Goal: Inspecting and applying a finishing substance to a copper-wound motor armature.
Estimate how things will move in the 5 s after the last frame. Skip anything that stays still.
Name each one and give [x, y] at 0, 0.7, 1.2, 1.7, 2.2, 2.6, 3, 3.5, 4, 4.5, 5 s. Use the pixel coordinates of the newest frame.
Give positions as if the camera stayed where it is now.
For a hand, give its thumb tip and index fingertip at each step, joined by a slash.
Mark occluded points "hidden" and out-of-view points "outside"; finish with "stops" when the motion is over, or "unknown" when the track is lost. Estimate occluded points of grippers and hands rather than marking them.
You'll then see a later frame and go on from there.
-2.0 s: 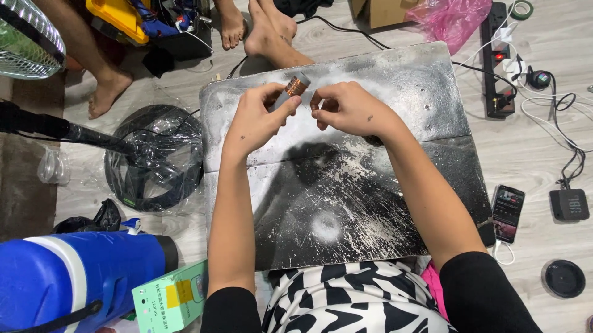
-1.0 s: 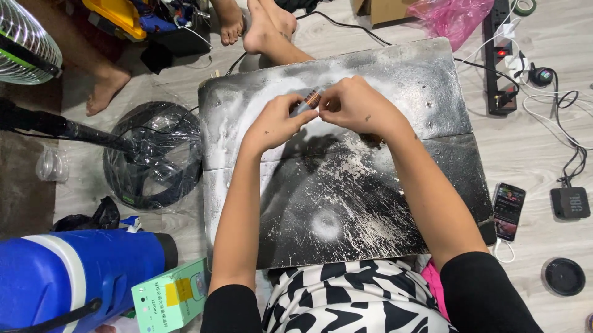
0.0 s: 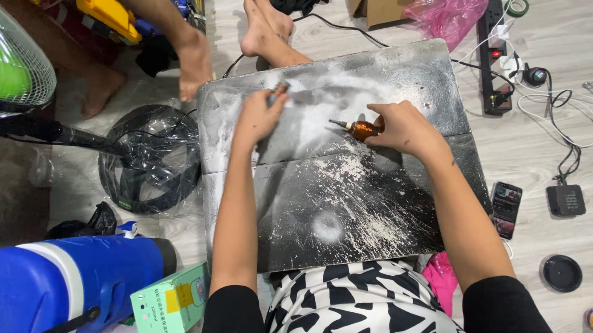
grey plastic tube wound with copper wire: [276, 93] [61, 103] [164, 110] [262, 120] [289, 159] [259, 113] [280, 153] [277, 128] [264, 119] [297, 149] [281, 129]
left hand: [286, 96]/[280, 101] [74, 90]/[77, 104] [189, 106]/[173, 100] [273, 130]/[259, 123] [283, 169]/[285, 166] [265, 132]/[258, 124] [278, 169]/[279, 157] [278, 139]/[275, 145] [269, 139]/[264, 127] [291, 160]/[290, 159] [281, 139]/[282, 138]
right hand: [369, 141]/[370, 107] [376, 142]/[370, 112] [349, 115]/[340, 83] [281, 139]/[271, 129] [292, 125]/[293, 122] [291, 134]/[288, 135] [289, 126]/[286, 126] [293, 132]/[293, 132] [294, 130]/[286, 129] [301, 130]/[302, 128] [297, 129]/[297, 129]

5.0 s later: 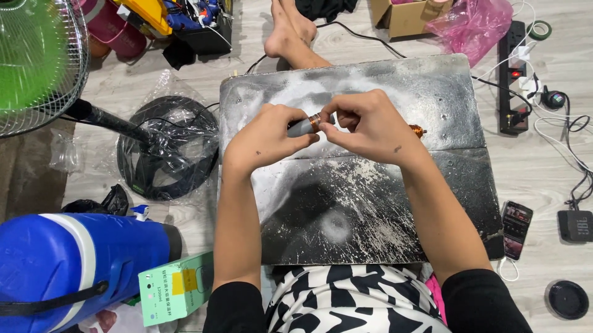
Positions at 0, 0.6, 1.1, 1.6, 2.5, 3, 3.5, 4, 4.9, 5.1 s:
grey plastic tube wound with copper wire: [309, 125] [309, 126] [290, 102] [285, 98] [286, 106] [284, 102] [286, 106] [290, 101] [297, 103] [298, 104]
left hand: [308, 135]/[308, 134] [307, 139]/[315, 117] [296, 118]/[294, 103] [292, 115]/[288, 110] [289, 103]/[304, 90] [285, 89]/[296, 92] [287, 92]/[298, 94] [292, 90]/[307, 95] [300, 90]/[314, 85] [304, 89]/[317, 89]
right hand: [326, 126]/[326, 126] [330, 112]/[326, 116] [316, 123]/[318, 124] [321, 117]/[321, 120] [329, 111]/[326, 113] [331, 109]/[327, 113] [333, 104]/[330, 108] [337, 100]/[334, 103] [333, 100]/[325, 98] [333, 100]/[324, 97]

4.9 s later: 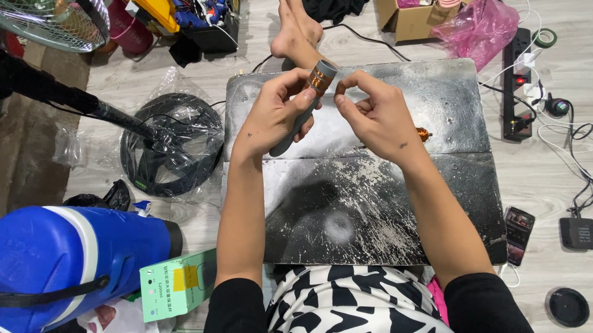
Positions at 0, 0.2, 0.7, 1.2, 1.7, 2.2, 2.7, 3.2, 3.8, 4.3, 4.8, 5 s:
grey plastic tube wound with copper wire: [307, 102] [308, 102] [308, 102] [307, 93] [304, 91] [299, 94] [315, 83] [323, 86] [312, 97] [323, 102] stops
left hand: [311, 89]/[324, 84] [315, 87]/[327, 88] [314, 85]/[328, 92] [315, 85]/[328, 77] [316, 84]/[325, 80] [307, 80]/[313, 60] [325, 85]/[325, 56] [332, 90]/[334, 62] [323, 95]/[331, 73] [326, 90]/[337, 71] [323, 86]/[342, 72] [327, 91]/[345, 75]
right hand: [343, 99]/[335, 98] [343, 100]/[334, 96] [343, 98]/[335, 90] [345, 99]/[337, 97] [345, 102]/[338, 101] [360, 99]/[352, 96] [341, 110]/[344, 97] [341, 97]/[359, 84] [347, 107]/[356, 87] [346, 92]/[347, 91] stops

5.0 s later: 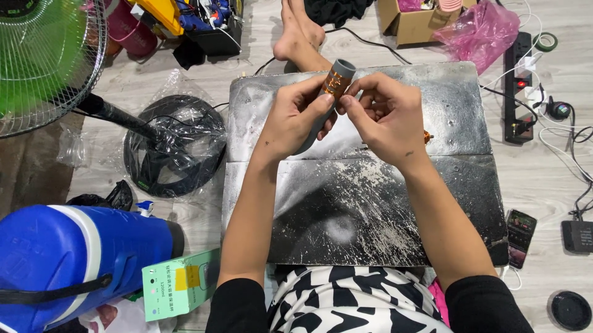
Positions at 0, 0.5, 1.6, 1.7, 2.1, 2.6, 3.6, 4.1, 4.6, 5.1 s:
grey plastic tube wound with copper wire: [325, 103] [322, 103] [329, 102] [330, 102] [329, 102] [325, 103] [330, 92] [327, 104] [330, 160] [309, 147]
left hand: [330, 93]/[347, 77] [334, 104]/[345, 80] [324, 89]/[345, 76] [324, 89]/[347, 77] [326, 92]/[347, 77] [324, 96]/[349, 79] [326, 95]/[342, 75] [337, 109]/[331, 101] [333, 170]/[326, 160] [310, 160]/[303, 149]
right hand: [348, 94]/[347, 94] [348, 95]/[347, 95] [349, 95]/[347, 96] [348, 94]/[348, 97] [346, 94]/[345, 95] [349, 93]/[345, 96] [346, 93]/[345, 93] [347, 102]/[345, 103] [343, 138]/[343, 138] [326, 166]/[323, 164]

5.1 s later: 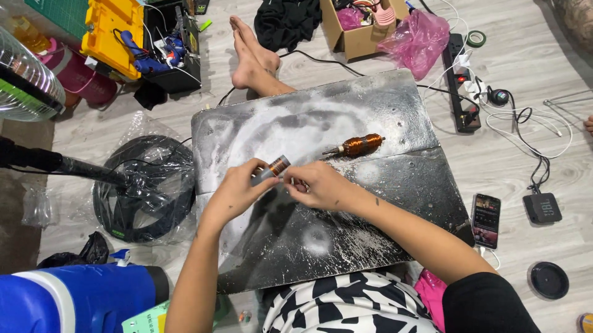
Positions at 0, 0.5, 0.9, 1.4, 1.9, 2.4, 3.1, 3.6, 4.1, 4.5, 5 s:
grey plastic tube wound with copper wire: [271, 171] [286, 217] [279, 182] [263, 172] [265, 171] [263, 168] [280, 189] [285, 191] [287, 197] [284, 189] [289, 199]
left hand: [273, 183]/[267, 173] [286, 226]/[281, 219] [280, 192]/[274, 186] [265, 177]/[266, 174] [263, 167]/[265, 173] [262, 176]/[261, 163] [276, 195]/[278, 191] [291, 195]/[286, 194] [287, 201]/[285, 200] [289, 194]/[285, 192] [288, 206]/[286, 203]
right hand: [290, 186]/[287, 185] [292, 184]/[289, 182] [297, 193]/[292, 191] [298, 192]/[295, 190] [300, 188]/[297, 188] [303, 184]/[301, 186] [305, 185]/[303, 184] [304, 185]/[299, 184] [299, 189]/[296, 186] [301, 186]/[298, 187] [301, 190]/[295, 182]

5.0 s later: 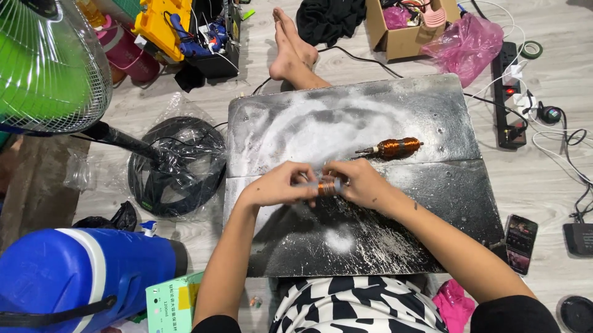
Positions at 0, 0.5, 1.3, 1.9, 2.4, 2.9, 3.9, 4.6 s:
grey plastic tube wound with copper wire: [318, 188] [310, 160] [311, 168] [309, 192] [312, 180] [313, 181] [301, 180] [301, 153]
left hand: [316, 194]/[314, 191] [310, 164]/[307, 162] [309, 172]/[306, 172] [305, 196]/[305, 195] [319, 184]/[315, 184] [307, 184]/[309, 184] [299, 181]/[301, 182] [299, 156]/[299, 156]

